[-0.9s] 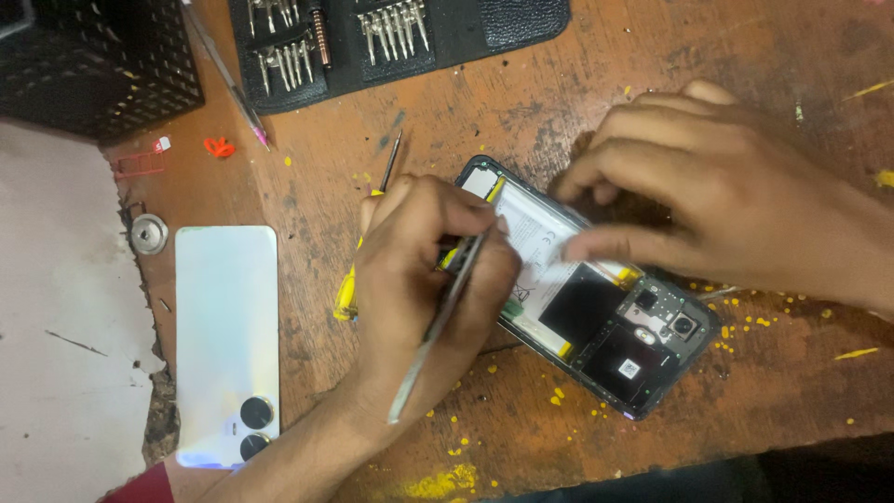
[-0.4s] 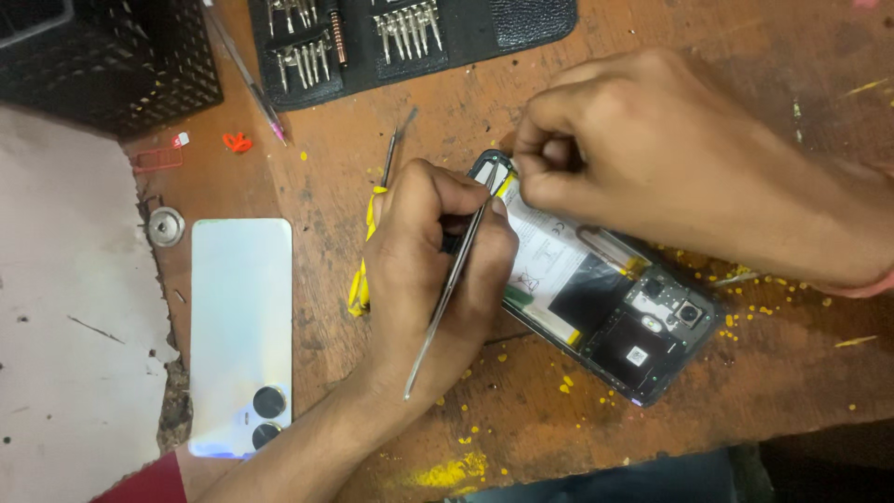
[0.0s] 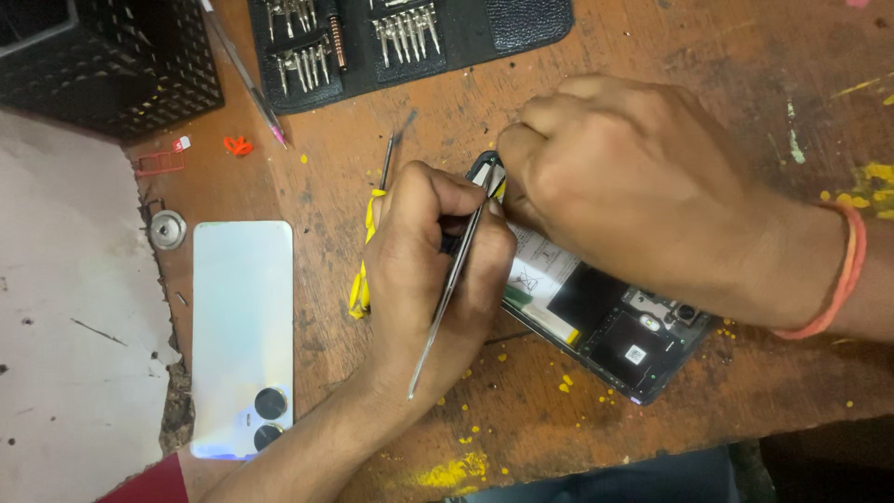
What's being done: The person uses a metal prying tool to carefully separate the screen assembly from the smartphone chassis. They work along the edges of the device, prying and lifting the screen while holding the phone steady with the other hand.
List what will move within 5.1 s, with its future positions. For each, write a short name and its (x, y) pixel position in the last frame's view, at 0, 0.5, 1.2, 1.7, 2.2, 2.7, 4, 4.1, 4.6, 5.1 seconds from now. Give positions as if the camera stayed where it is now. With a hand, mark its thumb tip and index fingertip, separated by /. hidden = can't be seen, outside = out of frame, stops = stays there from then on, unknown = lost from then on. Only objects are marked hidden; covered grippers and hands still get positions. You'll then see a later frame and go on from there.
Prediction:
metal tweezers prying tool: (453, 284) (471, 306) (480, 311) (502, 338) (501, 324) (497, 322) (492, 326) stops
left hand: (490, 215)/(469, 214) (513, 242)/(489, 238) (532, 260)/(516, 258) (545, 273)/(536, 268) (545, 272)/(531, 262) (545, 271)/(533, 259) (543, 273)/(529, 262) (543, 275)/(530, 263) (546, 275)/(532, 263) (545, 279)/(530, 270)
right hand: (540, 179)/(537, 154) (661, 201)/(655, 172) (743, 361)/(604, 236) (741, 367)/(600, 232) (744, 368)/(599, 233) (745, 368)/(601, 234) (744, 371)/(603, 236) stops

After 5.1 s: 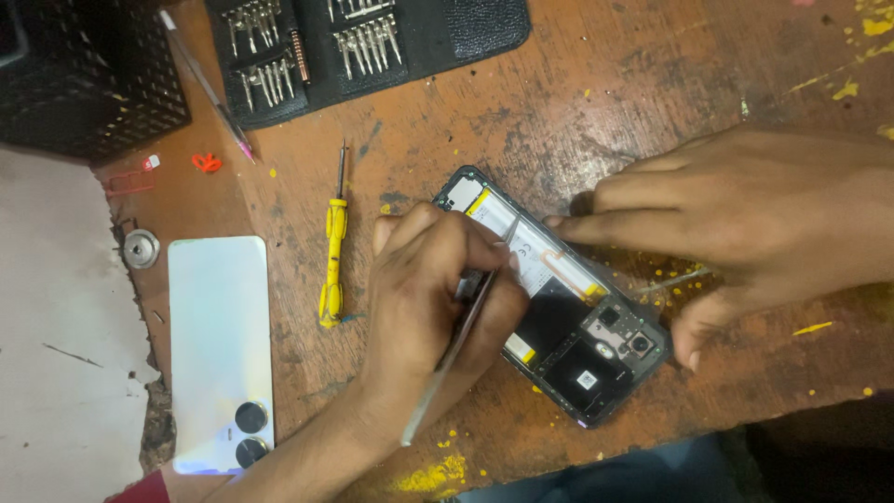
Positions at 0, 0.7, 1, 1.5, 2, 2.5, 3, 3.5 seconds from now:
metal tweezers prying tool: (461, 333) (421, 319) (417, 299) (416, 297) (457, 335) (502, 348) (502, 347) (505, 361)
left hand: (507, 280)/(490, 272) (481, 248)/(461, 247) (474, 238)/(452, 235) (473, 234)/(447, 232) (508, 267)/(482, 265) (536, 294)/(524, 282) (538, 289)/(522, 275) (545, 303)/(532, 292)
right hand: (699, 359)/(568, 231) (659, 326)/(559, 219) (541, 234)/(544, 185) (536, 206)/(559, 182) unknown

